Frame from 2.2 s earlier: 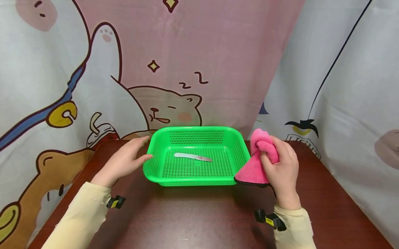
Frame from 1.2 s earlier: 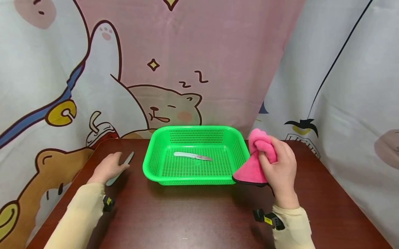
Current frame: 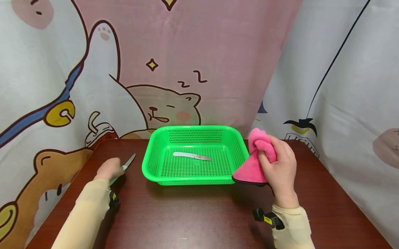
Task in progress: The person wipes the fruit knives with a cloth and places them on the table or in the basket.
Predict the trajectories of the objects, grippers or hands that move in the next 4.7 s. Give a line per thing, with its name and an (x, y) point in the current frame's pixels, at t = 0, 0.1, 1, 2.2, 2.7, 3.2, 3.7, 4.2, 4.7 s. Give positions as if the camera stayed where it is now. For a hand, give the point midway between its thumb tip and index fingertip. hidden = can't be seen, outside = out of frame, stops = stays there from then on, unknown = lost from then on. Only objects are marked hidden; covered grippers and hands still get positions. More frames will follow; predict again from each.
pink cloth: (255, 160) (255, 160) (256, 160) (256, 159) (251, 161) (241, 163) (225, 168) (216, 173) (221, 170)
fruit knife with pale handle: (123, 169) (123, 169) (122, 162) (144, 134) (170, 138) (191, 146) (201, 153) (204, 162) (205, 163)
left hand: (123, 173) (123, 173) (123, 166) (148, 136) (175, 143) (196, 150) (205, 159) (209, 165) (209, 169)
right hand: (267, 143) (268, 144) (270, 143) (270, 143) (263, 144) (252, 148) (232, 156) (222, 161) (228, 157)

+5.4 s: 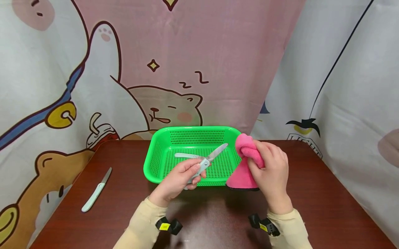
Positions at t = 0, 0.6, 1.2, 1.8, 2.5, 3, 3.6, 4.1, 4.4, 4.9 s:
pink cloth: (244, 164) (229, 172) (218, 177) (218, 177) (233, 169) (240, 166) (229, 171) (219, 176) stops
right hand: (255, 149) (236, 159) (224, 164) (225, 164) (241, 155) (248, 152) (237, 158) (226, 163) stops

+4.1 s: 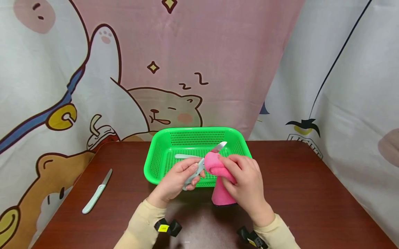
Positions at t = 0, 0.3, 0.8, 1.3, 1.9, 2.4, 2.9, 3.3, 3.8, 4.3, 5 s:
pink cloth: (219, 177) (218, 177) (218, 178) (222, 175) (232, 170) (240, 166) (243, 165) (242, 165) (242, 165) (246, 164) (235, 170)
fruit knife with pale handle: (203, 164) (203, 166) (204, 167) (205, 167) (206, 167) (203, 166) (197, 159) (193, 155) (188, 150) (187, 149) (198, 154)
left hand: (208, 166) (209, 167) (210, 170) (210, 171) (209, 173) (208, 171) (201, 164) (197, 161) (193, 153) (190, 149) (200, 154)
right hand: (225, 164) (222, 166) (225, 166) (229, 162) (240, 156) (250, 152) (254, 151) (253, 151) (253, 151) (258, 149) (245, 158)

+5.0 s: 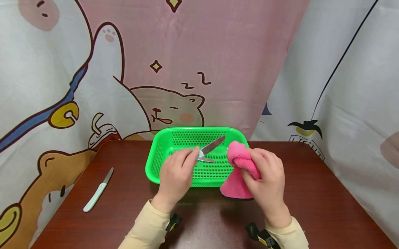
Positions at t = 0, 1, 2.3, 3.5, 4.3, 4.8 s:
pink cloth: (238, 171) (219, 175) (235, 169) (222, 168) (236, 163) (225, 168)
fruit knife with pale handle: (200, 154) (208, 160) (204, 158) (204, 157) (202, 157) (200, 157)
left hand: (203, 154) (211, 160) (208, 158) stops
right hand: (248, 159) (228, 164) (244, 156) (230, 155) (247, 149) (234, 155)

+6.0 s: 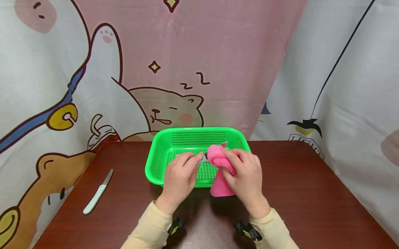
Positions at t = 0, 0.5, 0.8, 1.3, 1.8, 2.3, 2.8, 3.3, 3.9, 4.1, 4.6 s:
pink cloth: (219, 170) (227, 167) (231, 166) (253, 160) (259, 158) (259, 158) (259, 158) (258, 159) (256, 159) stops
fruit knife with pale handle: (204, 158) (204, 159) (204, 159) (202, 158) (203, 160) (201, 162) (202, 147) (202, 134) (195, 134) (194, 136) (195, 144)
left hand: (207, 159) (207, 159) (208, 159) (206, 159) (206, 161) (203, 163) (201, 151) (203, 136) (197, 136) (196, 138) (199, 146)
right hand: (227, 157) (236, 153) (241, 151) (265, 144) (272, 142) (274, 142) (274, 142) (272, 142) (269, 142) (268, 142) (265, 142)

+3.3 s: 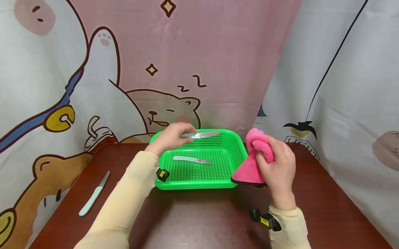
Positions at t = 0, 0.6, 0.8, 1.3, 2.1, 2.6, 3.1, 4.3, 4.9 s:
fruit knife with pale handle: (198, 136) (192, 136) (191, 138) (192, 146) (192, 152) stops
left hand: (199, 138) (194, 137) (193, 140) (196, 147) (192, 152) (195, 150) (195, 141) (175, 143) (140, 155)

